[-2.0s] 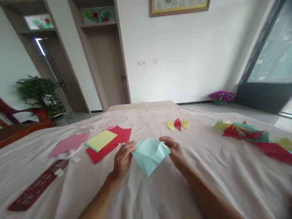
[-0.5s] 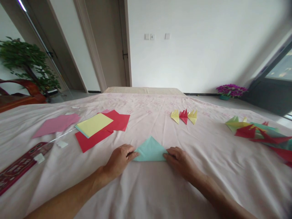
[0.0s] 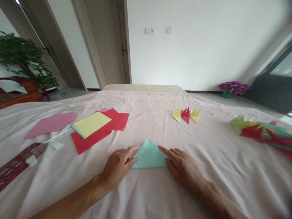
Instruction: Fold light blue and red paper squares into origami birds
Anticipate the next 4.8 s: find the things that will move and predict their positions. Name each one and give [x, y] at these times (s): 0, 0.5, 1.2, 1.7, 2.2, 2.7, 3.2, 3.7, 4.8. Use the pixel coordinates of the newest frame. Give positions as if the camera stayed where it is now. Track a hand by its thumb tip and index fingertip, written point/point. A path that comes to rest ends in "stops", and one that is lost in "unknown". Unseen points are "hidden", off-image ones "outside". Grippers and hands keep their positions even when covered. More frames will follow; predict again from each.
light blue origami paper: [149, 156] [149, 157] [152, 152] [150, 157] [151, 158] [147, 163] [154, 163] [150, 165] [146, 162]
left hand: [135, 158]/[139, 149] [135, 157]/[138, 152] [149, 197]/[158, 168] [124, 194]/[136, 172] [134, 164]/[134, 160] [131, 147]/[136, 141] [146, 173]/[151, 161] [132, 156]/[134, 144] [142, 146]/[136, 130]
right hand: [168, 160]/[159, 148] [168, 160]/[159, 154] [162, 161]/[159, 146] [173, 159]/[169, 146] [172, 160]/[172, 164] [168, 161]/[166, 149] [178, 167]/[166, 158] [172, 170]/[164, 168] [162, 168]/[155, 165]

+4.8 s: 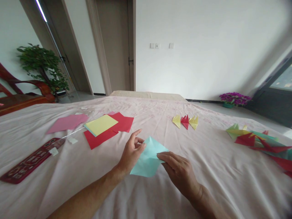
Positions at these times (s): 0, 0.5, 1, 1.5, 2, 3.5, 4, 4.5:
light blue origami paper: [149, 158] [152, 161] [152, 165] [165, 151] [162, 155] [163, 151] [163, 155] [164, 160]
left hand: [147, 143]/[141, 131] [152, 147]/[146, 135] [157, 153]/[154, 141] [152, 149]/[153, 139] [158, 154]/[157, 145] [162, 158]/[156, 151] [158, 154]/[155, 156] [160, 158]/[159, 156]
right hand: [162, 161]/[157, 158] [167, 164]/[161, 162] [162, 159]/[162, 158] [172, 148]/[172, 150] [166, 150]/[168, 153] [168, 149]/[169, 154] [167, 152]/[171, 152] [167, 151]/[171, 144]

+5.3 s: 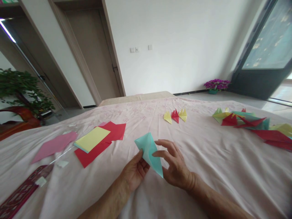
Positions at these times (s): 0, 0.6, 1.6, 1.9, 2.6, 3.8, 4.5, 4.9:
light blue origami paper: [150, 151] [151, 146] [153, 147] [154, 147] [155, 146] [156, 147] [154, 146] [153, 150]
left hand: [143, 151]/[145, 151] [146, 154]/[146, 153] [150, 158]/[148, 156] [153, 158]/[151, 156] [151, 156]/[145, 149] [155, 158]/[151, 153] [149, 153]/[144, 145] [147, 150]/[147, 149]
right hand: [157, 162]/[154, 156] [156, 151]/[158, 152] [153, 155]/[155, 145] [155, 154]/[158, 145] [154, 154]/[156, 144] [155, 158]/[157, 145] [156, 152]/[155, 149] [154, 158]/[154, 154]

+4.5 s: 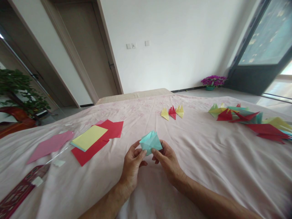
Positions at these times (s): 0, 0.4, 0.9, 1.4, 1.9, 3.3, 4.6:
light blue origami paper: [151, 142] [149, 146] [147, 144] [147, 146] [147, 144] [146, 142] [144, 142]
left hand: [145, 150]/[141, 142] [144, 146]/[144, 145] [145, 150]/[144, 150] [145, 151]/[144, 149] [145, 150]/[143, 149] [142, 148]/[142, 148] [145, 149]/[144, 150]
right hand: [152, 148]/[152, 146] [151, 154]/[151, 151] [149, 154]/[151, 142] [155, 149]/[153, 140] [155, 149]/[155, 145] [153, 153]/[152, 142] [152, 150]/[151, 143]

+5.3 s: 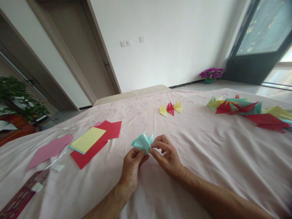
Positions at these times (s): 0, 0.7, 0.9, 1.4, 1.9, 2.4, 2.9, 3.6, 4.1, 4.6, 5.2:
light blue origami paper: [143, 143] [142, 144] [143, 144] [143, 146] [147, 149] [147, 155] [143, 151] [148, 148] [144, 145] [146, 147] [148, 147]
left hand: [145, 150]/[144, 150] [145, 150]/[142, 150] [145, 151]/[142, 150] [146, 151]/[139, 144] [147, 154]/[137, 139] [147, 159]/[141, 141] [143, 155]/[141, 143] [147, 154]/[146, 149] [143, 150]/[144, 149] [146, 152]/[147, 153] [145, 150]/[148, 153]
right hand: [150, 149]/[148, 148] [150, 150]/[151, 150] [151, 148]/[153, 145] [150, 152]/[151, 154] [159, 148]/[155, 144] [159, 153]/[156, 153] [162, 140]/[162, 143] [149, 152]/[154, 156] [150, 149]/[150, 151] [152, 146]/[152, 153] [148, 152]/[149, 155]

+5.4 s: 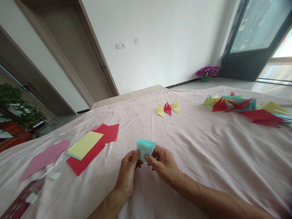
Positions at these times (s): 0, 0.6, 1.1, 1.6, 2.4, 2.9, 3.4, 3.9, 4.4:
light blue origami paper: [146, 149] [140, 143] [142, 145] [145, 150] [147, 145] [141, 143] [138, 142] [137, 145] [136, 145]
left hand: [139, 151]/[142, 159] [142, 151]/[141, 152] [143, 153]/[147, 150] [147, 158]/[149, 166] [146, 160]/[148, 151] [140, 151]/[141, 153] [139, 149]/[137, 150] stops
right hand: [144, 156]/[145, 157] [145, 152]/[145, 156] [143, 154]/[149, 151] [143, 156]/[148, 153] [147, 151]/[150, 141] [145, 151]/[148, 138] [146, 149]/[145, 147] [148, 151]/[138, 143] [147, 146]/[135, 139]

